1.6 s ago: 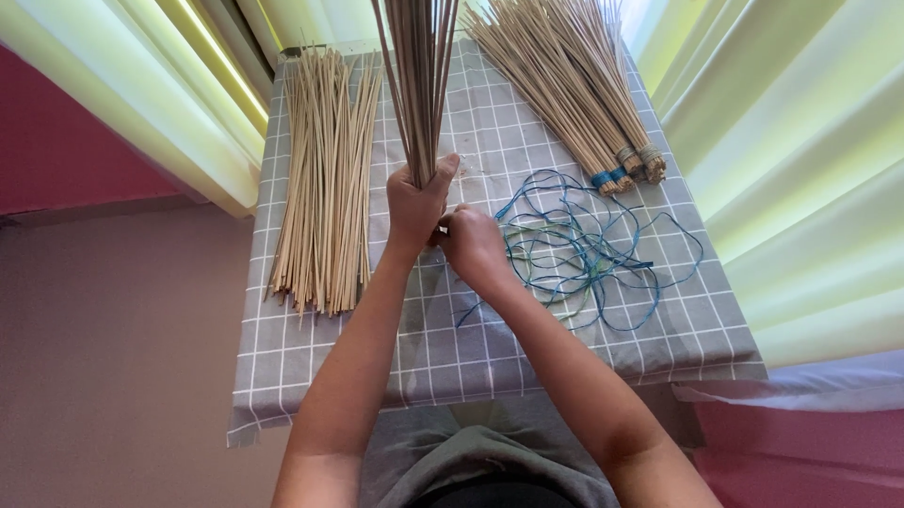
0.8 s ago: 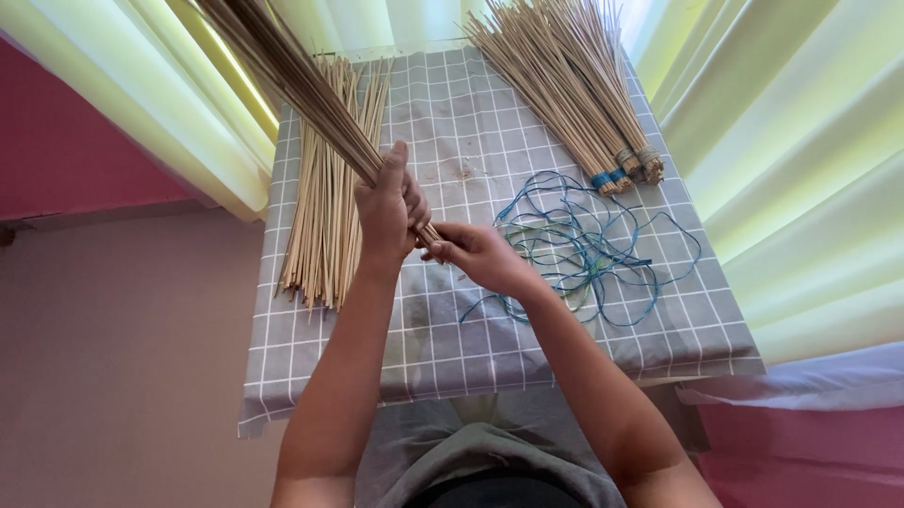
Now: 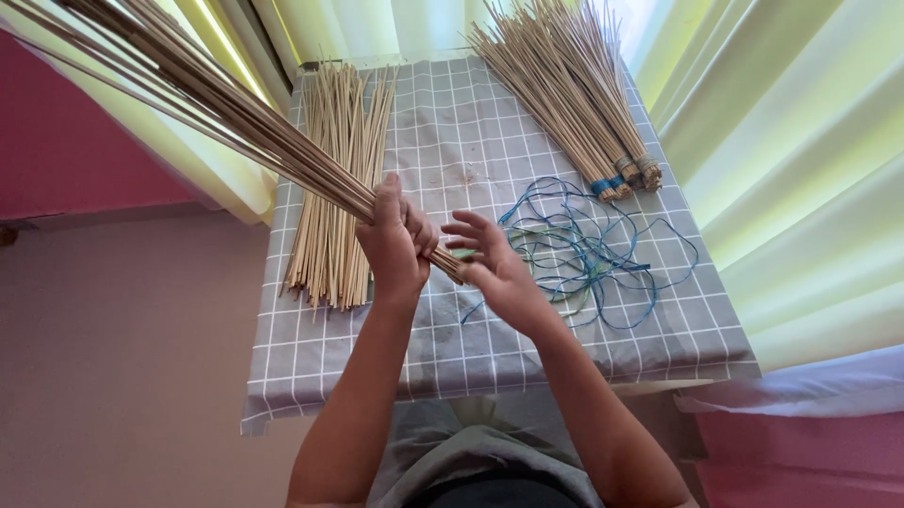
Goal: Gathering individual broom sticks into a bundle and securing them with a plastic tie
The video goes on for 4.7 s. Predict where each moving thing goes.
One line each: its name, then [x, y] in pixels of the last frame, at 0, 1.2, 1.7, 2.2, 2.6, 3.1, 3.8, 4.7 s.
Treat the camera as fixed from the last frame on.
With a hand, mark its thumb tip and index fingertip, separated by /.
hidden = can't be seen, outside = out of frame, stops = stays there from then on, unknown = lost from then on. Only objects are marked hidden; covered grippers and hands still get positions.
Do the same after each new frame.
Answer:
bundle of tan broom sticks: [268, 141] [349, 125] [304, 206] [288, 300] [312, 343] [270, 369] [267, 372] [264, 374]
blue plastic tie string: [592, 250] [592, 250] [592, 250] [592, 250] [592, 250] [605, 238] [611, 232] hidden
left hand: [391, 176]/[399, 224] [361, 198]/[390, 185] [479, 293]/[500, 289] [450, 312]/[448, 316] [469, 329]/[463, 334] [431, 343]/[422, 345] [433, 339]/[420, 344] [420, 338]/[419, 346]
right hand: [458, 270]/[455, 211] [453, 279]/[473, 300] [452, 353]/[493, 358] [473, 347]/[474, 306] [530, 255]/[494, 248] [608, 225]/[611, 225] [615, 214]/[621, 214] unknown

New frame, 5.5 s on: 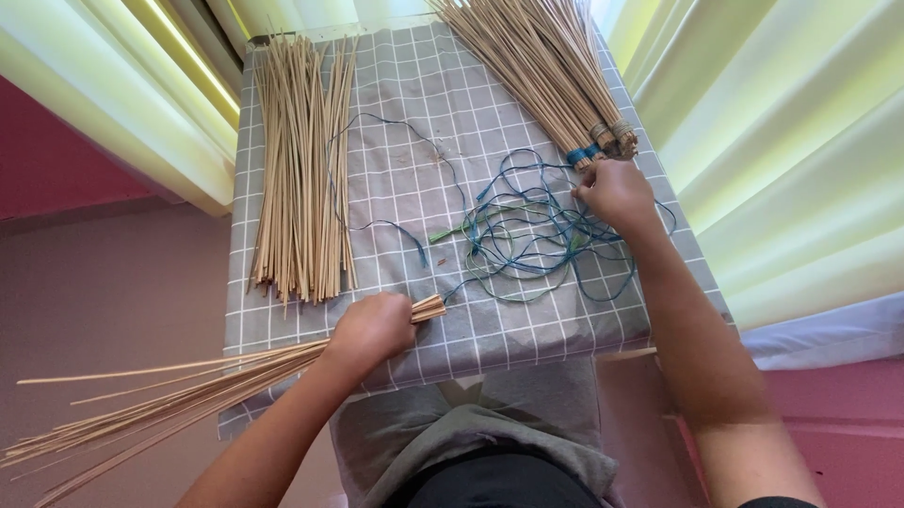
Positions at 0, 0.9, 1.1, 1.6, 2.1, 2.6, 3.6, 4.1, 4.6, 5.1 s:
bundle of tan broom sticks: [237, 380] [311, 313] [309, 305] [297, 318] [316, 335] [310, 298] [309, 296] [274, 316] [282, 308] [273, 321]
blue plastic tie string: [473, 205] [495, 165] [501, 182] [488, 199] [486, 220] [485, 194] [489, 211] [471, 229] [467, 232] [456, 256]
left hand: [412, 332]/[399, 332] [454, 241]/[461, 195] [456, 242]/[455, 247] [446, 248]/[442, 254] [468, 283]/[466, 288] [473, 241]/[460, 243] [457, 253]/[464, 238] [415, 251]/[418, 242] [427, 258]/[428, 255] [424, 266]/[430, 274]
right hand: [573, 189]/[584, 188] [591, 97]/[585, 98] [593, 106]/[589, 105] [620, 144]/[619, 165] [608, 163]/[585, 172] [603, 136]/[589, 148] [538, 218]/[533, 216] [571, 206]/[564, 203] [492, 248]/[485, 185] [463, 260]/[461, 245]

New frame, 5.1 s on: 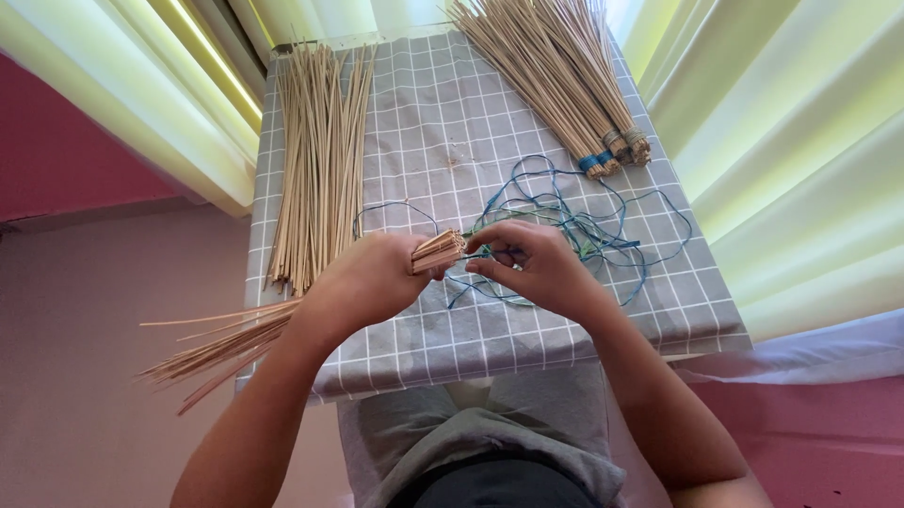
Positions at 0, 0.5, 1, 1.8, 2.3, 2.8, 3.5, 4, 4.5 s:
bundle of tan broom sticks: [287, 316] [270, 322] [212, 305] [250, 321] [244, 331] [262, 332] [270, 327] [275, 338] [263, 346]
blue plastic tie string: [463, 257] [457, 261] [446, 274] [455, 282] [468, 308] [472, 298] [445, 262] [456, 282] [462, 293]
left hand: [432, 267]/[438, 275] [420, 266]/[421, 285] [419, 306]/[414, 272] [460, 294]/[438, 300] [450, 319]/[443, 319] [460, 311]/[457, 308] [450, 279]/[441, 288] [461, 300]/[451, 310] [457, 305]/[451, 312]
right hand: [471, 262]/[469, 247] [495, 259]/[488, 253] [469, 271]/[461, 265] [461, 270]/[463, 271] [466, 289]/[470, 282] [474, 283]/[473, 284] [478, 306]/[473, 282] [486, 290]/[485, 252] [485, 286]/[479, 270]

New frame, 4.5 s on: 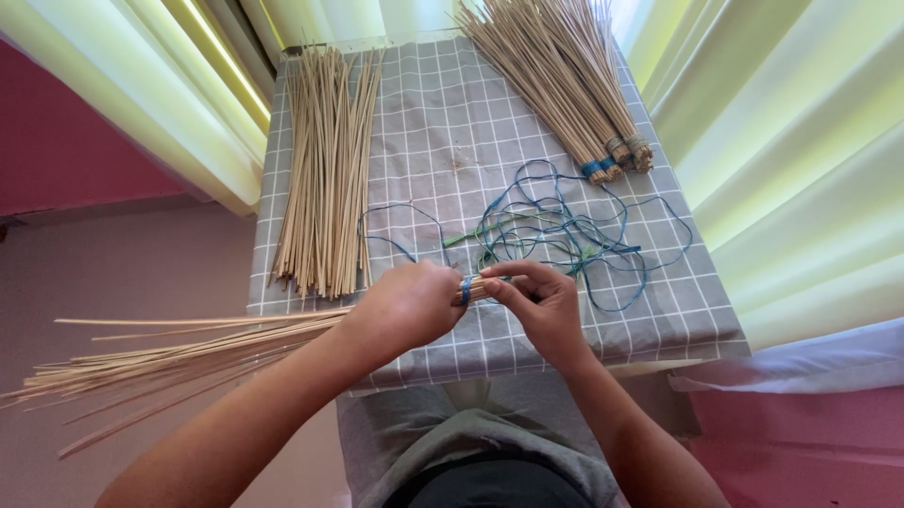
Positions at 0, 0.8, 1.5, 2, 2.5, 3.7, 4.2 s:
bundle of tan broom sticks: [268, 339] [263, 350] [266, 335] [246, 317] [262, 345] [258, 326] [263, 350]
blue plastic tie string: [465, 292] [477, 308] [481, 301] [448, 257] [485, 308] [441, 249] [483, 306]
left hand: [459, 304]/[453, 311] [458, 323]/[453, 330] [464, 305]/[460, 310] [444, 260]/[426, 272] [462, 318]/[465, 318] [445, 265]/[431, 271] [468, 315]/[464, 318]
right hand: [487, 285]/[482, 270] [511, 265]/[508, 270] [481, 294]/[480, 296] [478, 329]/[475, 316] [477, 265]/[473, 270] [474, 302]/[464, 297] [485, 270]/[477, 277]

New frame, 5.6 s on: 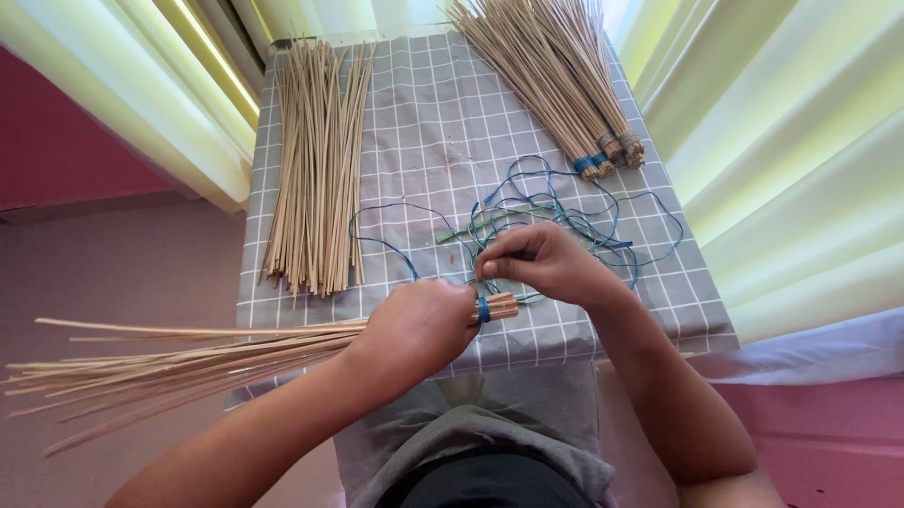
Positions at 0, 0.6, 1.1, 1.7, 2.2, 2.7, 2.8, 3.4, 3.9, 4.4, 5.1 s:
bundle of tan broom sticks: [268, 353] [242, 322] [256, 358] [234, 320] [271, 328] [253, 335] [269, 346] [241, 320] [305, 358] [311, 291] [293, 345]
blue plastic tie string: [483, 309] [445, 259] [482, 312] [442, 252] [465, 264] [465, 291] [480, 313] [436, 231] [498, 324] [428, 226] [501, 315]
left hand: [467, 317]/[464, 319] [438, 274]/[430, 281] [468, 324]/[462, 327] [432, 272]/[425, 276] [461, 283]/[449, 287] [450, 306]/[445, 310] [463, 323]/[457, 325] [432, 251]/[416, 260] [483, 337]/[471, 334] [441, 255]/[424, 272] [482, 327]/[472, 327]
right hand: [476, 266]/[466, 267] [475, 312]/[469, 308] [473, 273]/[468, 273] [474, 277]/[463, 273] [472, 252]/[466, 253] [475, 277]/[471, 281] [478, 278]/[473, 283] [475, 294]/[469, 288] [490, 277]/[483, 286] [487, 304]/[485, 297] [486, 268]/[480, 269]

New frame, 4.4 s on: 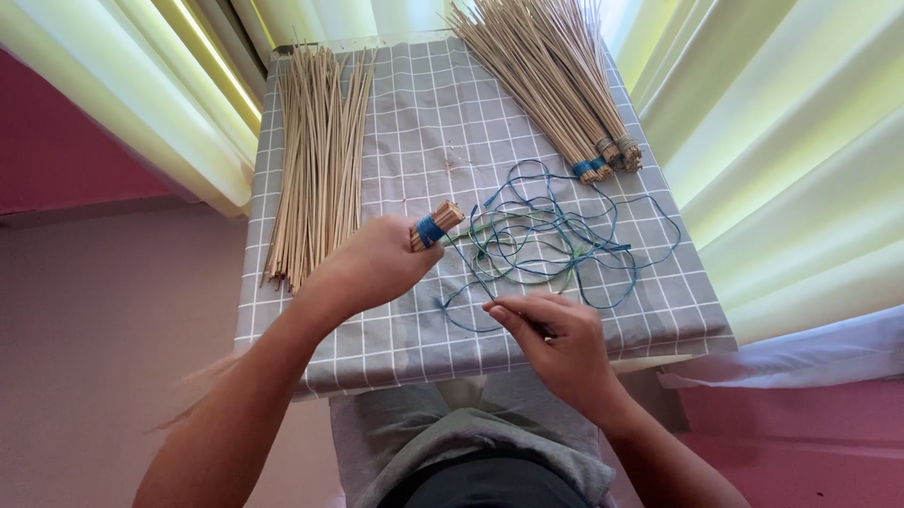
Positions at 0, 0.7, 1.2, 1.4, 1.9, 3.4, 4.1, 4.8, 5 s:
bundle of tan broom sticks: [314, 296] [296, 350] [245, 334] [278, 348] [262, 329] [290, 367] [264, 357] [286, 363] [310, 395]
blue plastic tie string: [428, 231] [500, 318] [463, 281] [493, 315] [457, 257] [501, 328] [475, 302] [476, 316] [508, 372]
left hand: [441, 260]/[424, 277] [482, 331]/[472, 331] [443, 293]/[437, 303] [470, 324]/[464, 330] [450, 285]/[440, 291] [481, 339]/[472, 342] [452, 312]/[451, 323] [470, 332]/[455, 338] [503, 384]/[474, 390]
right hand: [486, 307]/[484, 300] [485, 272]/[479, 274] [494, 286]/[488, 283] [493, 254]/[483, 262] [484, 312]/[474, 319] [484, 266]/[475, 275] [494, 299]/[493, 307] [486, 322]/[485, 323] [487, 296]/[486, 299]

